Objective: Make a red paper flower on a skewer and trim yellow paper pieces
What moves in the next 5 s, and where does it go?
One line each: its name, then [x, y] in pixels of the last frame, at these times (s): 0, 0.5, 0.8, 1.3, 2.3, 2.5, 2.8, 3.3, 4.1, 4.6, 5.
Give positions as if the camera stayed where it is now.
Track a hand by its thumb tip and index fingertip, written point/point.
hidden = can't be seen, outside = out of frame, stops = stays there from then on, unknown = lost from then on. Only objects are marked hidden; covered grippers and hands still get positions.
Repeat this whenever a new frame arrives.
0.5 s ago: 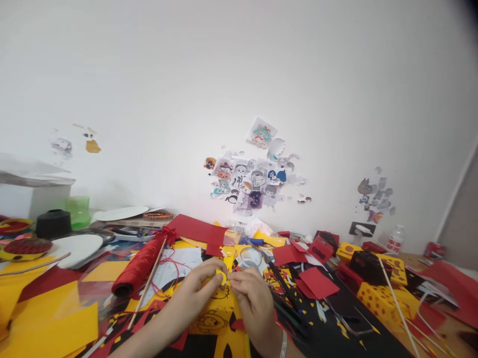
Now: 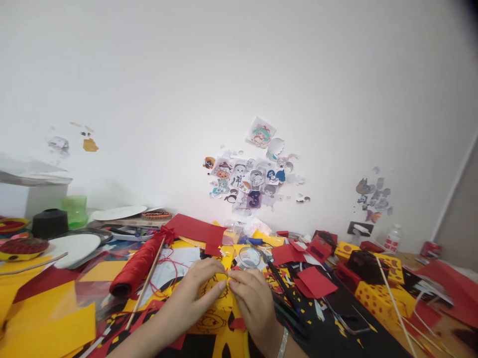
red paper flower on a skewer: [167, 236] [167, 236] [167, 236] [167, 236] [167, 236] [167, 236] [165, 235] [174, 231] [255, 239] stops
small yellow paper leaf: [227, 278] [229, 276] [224, 280] [226, 282] [233, 273] [234, 272] [232, 274] [235, 270] [240, 271] [238, 273] [240, 276]
left hand: [225, 279]/[228, 282] [225, 282]/[230, 281] [222, 281]/[224, 288] [221, 280]/[228, 286] [215, 262]/[217, 265] [179, 249]/[190, 246] [153, 254]/[161, 259] [154, 255]/[159, 259] [231, 287]/[228, 300] [232, 287]/[233, 298] [236, 283]/[232, 304]
right hand: [238, 290]/[226, 286] [235, 279]/[231, 276] [232, 286]/[221, 284] [229, 282]/[221, 291] [236, 272]/[232, 270] [236, 272]/[234, 269] [228, 282]/[233, 272] [232, 278]/[232, 280] [239, 272]/[240, 270] [238, 275]/[240, 272] [239, 278]/[247, 267]

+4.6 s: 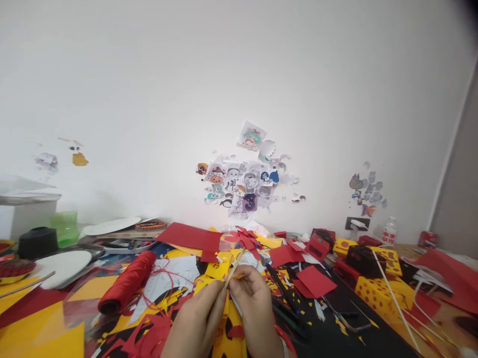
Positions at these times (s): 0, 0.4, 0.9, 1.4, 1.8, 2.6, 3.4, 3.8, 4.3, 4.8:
red paper flower on a skewer: [246, 242] [247, 243] [244, 243] [249, 248] [251, 253] [252, 262] [257, 262] [261, 268] [261, 277] [231, 233]
small yellow paper leaf: [231, 278] [232, 282] [227, 288] [229, 290] [235, 301] [233, 307] [233, 308] [230, 310] [228, 316] [209, 274]
left hand: [225, 294]/[227, 305] [229, 289]/[225, 311] [226, 292]/[227, 308] [229, 288]/[228, 313] [226, 293]/[224, 324] [229, 301]/[215, 333] [232, 298]/[218, 334] [227, 300]/[228, 333] [227, 312]/[222, 345] [213, 279]/[209, 298]
right hand: [230, 281]/[233, 277] [231, 284]/[239, 272] [229, 290]/[231, 289] [229, 294]/[239, 279] [224, 306]/[224, 282] [218, 306]/[219, 289] [225, 309]/[222, 295] [228, 310]/[223, 300] [223, 311]/[224, 308] [223, 306]/[222, 275]

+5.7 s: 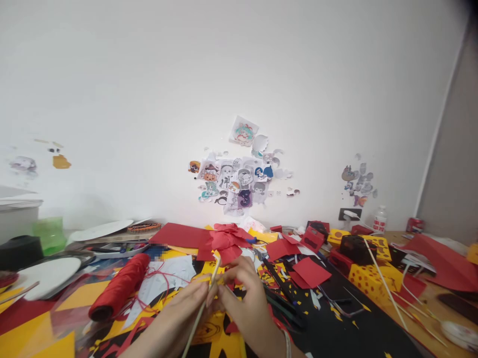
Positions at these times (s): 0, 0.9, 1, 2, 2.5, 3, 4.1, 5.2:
red paper flower on a skewer: [226, 244] [246, 254] [246, 253] [240, 249] [244, 251] [245, 256] [247, 261] [243, 279]
small yellow paper leaf: [210, 281] [225, 290] [225, 290] [223, 291] [223, 289] [222, 293] [220, 301] [220, 317]
left hand: [210, 286]/[218, 287] [224, 286]/[221, 296] [224, 286]/[223, 298] [220, 280]/[217, 295] [220, 283]/[217, 298] [222, 286]/[218, 304] [217, 306]/[221, 299] [213, 319]/[221, 320]
right hand: [223, 285]/[221, 287] [229, 285]/[231, 283] [229, 288]/[231, 286] [228, 291]/[220, 294] [228, 290]/[228, 291] [228, 290]/[225, 289] [226, 299]/[221, 297] [229, 314]/[217, 311]

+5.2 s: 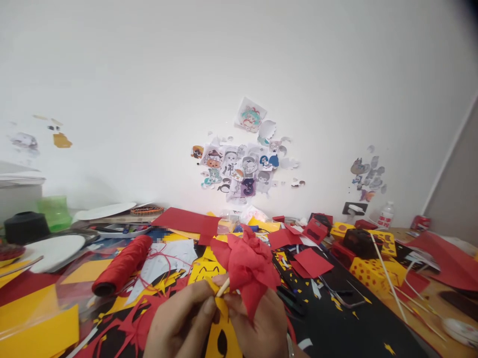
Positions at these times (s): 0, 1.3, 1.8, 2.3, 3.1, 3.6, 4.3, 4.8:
red paper flower on a skewer: [246, 266] [225, 274] [228, 267] [230, 263] [239, 240] [250, 252] [243, 250] [245, 256]
small yellow paper leaf: [221, 303] hidden hidden hidden [221, 288] [218, 283] [221, 272] [223, 275]
right hand: [232, 301]/[219, 297] [232, 291]/[226, 286] [233, 290]/[225, 292] [229, 296]/[225, 295] [230, 290]/[222, 282] [228, 295]/[220, 286] [234, 275]/[226, 267] [236, 280]/[229, 277]

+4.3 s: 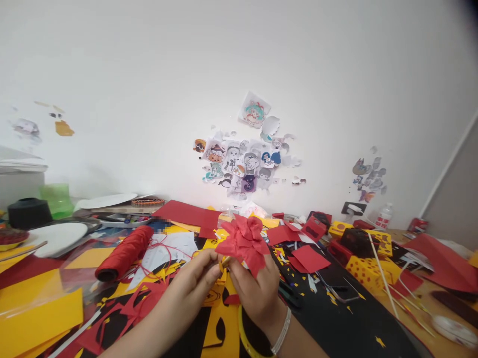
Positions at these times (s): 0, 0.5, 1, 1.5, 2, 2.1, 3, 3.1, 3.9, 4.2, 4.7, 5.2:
red paper flower on a skewer: [243, 243] [245, 249] [244, 251] [247, 247] [246, 230] [241, 224] [243, 226] [244, 226] [242, 240] [243, 240] [241, 229] [247, 227]
small yellow paper leaf: [222, 263] [224, 265] [222, 259] [220, 272] [220, 252] [216, 245] hidden hidden hidden hidden hidden hidden
left hand: [225, 265]/[229, 269] [223, 269]/[223, 276] [222, 267]/[220, 269] [216, 266]/[212, 277] [219, 257]/[223, 263] [217, 255]/[219, 259] [212, 252]/[214, 248] [213, 253]/[216, 249] [213, 254]/[215, 252] [209, 252]/[212, 249] [211, 250]/[211, 248] [215, 253]/[214, 254]
right hand: [234, 265]/[227, 258] [236, 270]/[229, 268] [235, 275]/[230, 265] [229, 281]/[223, 273] [239, 264]/[232, 257] [242, 259]/[235, 253] [254, 243]/[247, 248] [251, 244]/[246, 247] unknown

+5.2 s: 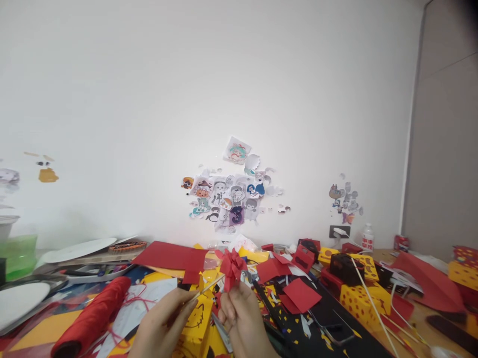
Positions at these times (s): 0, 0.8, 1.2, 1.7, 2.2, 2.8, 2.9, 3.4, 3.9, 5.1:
red paper flower on a skewer: [231, 267] [224, 267] [225, 272] [224, 272] [223, 272] [221, 273] [224, 273] [232, 276] [233, 272] [226, 261]
left hand: [199, 302]/[199, 303] [196, 302]/[194, 307] [195, 306]/[191, 311] [193, 306]/[190, 310] [190, 305]/[191, 306] [178, 303]/[184, 299] [175, 305]/[184, 297] [177, 318]/[188, 302] [180, 320]/[192, 305] [189, 305]/[191, 301]
right hand: [234, 283]/[231, 300] [247, 286]/[223, 300] [232, 285]/[229, 304] [234, 298]/[234, 282] [237, 301]/[234, 274] [235, 304]/[229, 277] [237, 303]/[231, 283] [236, 286]/[234, 285] [241, 284]/[237, 282] [230, 289]/[231, 283]

